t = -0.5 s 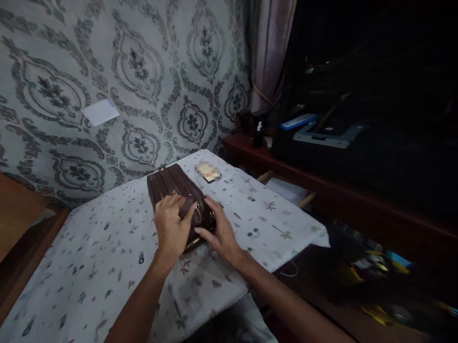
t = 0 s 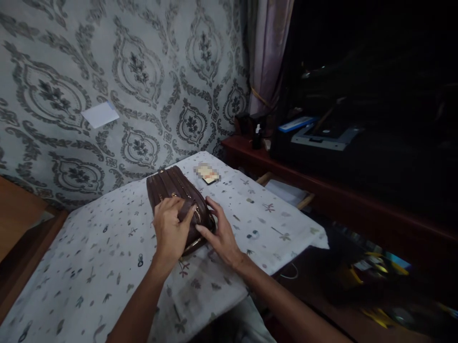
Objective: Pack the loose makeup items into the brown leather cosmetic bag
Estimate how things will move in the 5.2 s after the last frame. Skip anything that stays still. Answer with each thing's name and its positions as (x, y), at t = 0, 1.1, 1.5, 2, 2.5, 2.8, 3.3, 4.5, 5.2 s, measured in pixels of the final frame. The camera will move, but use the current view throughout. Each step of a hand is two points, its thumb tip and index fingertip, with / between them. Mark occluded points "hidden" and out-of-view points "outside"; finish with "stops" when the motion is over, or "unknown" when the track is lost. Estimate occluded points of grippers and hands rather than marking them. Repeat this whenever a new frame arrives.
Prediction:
left hand: (193, 204)/(192, 210) (183, 228)/(181, 211) (168, 226)/(171, 225) (169, 221)/(168, 228) (166, 226)/(170, 228) (168, 236)/(177, 230) (174, 243)/(181, 245) (192, 234)/(192, 208) (176, 243)/(189, 232)
right hand: (198, 225)/(207, 198) (199, 220)/(203, 198) (202, 204)/(212, 218) (183, 233)/(195, 226) (185, 229)/(193, 227) (188, 228)/(194, 228) (188, 229)/(195, 229) (210, 235)/(200, 231) (213, 244)/(198, 235)

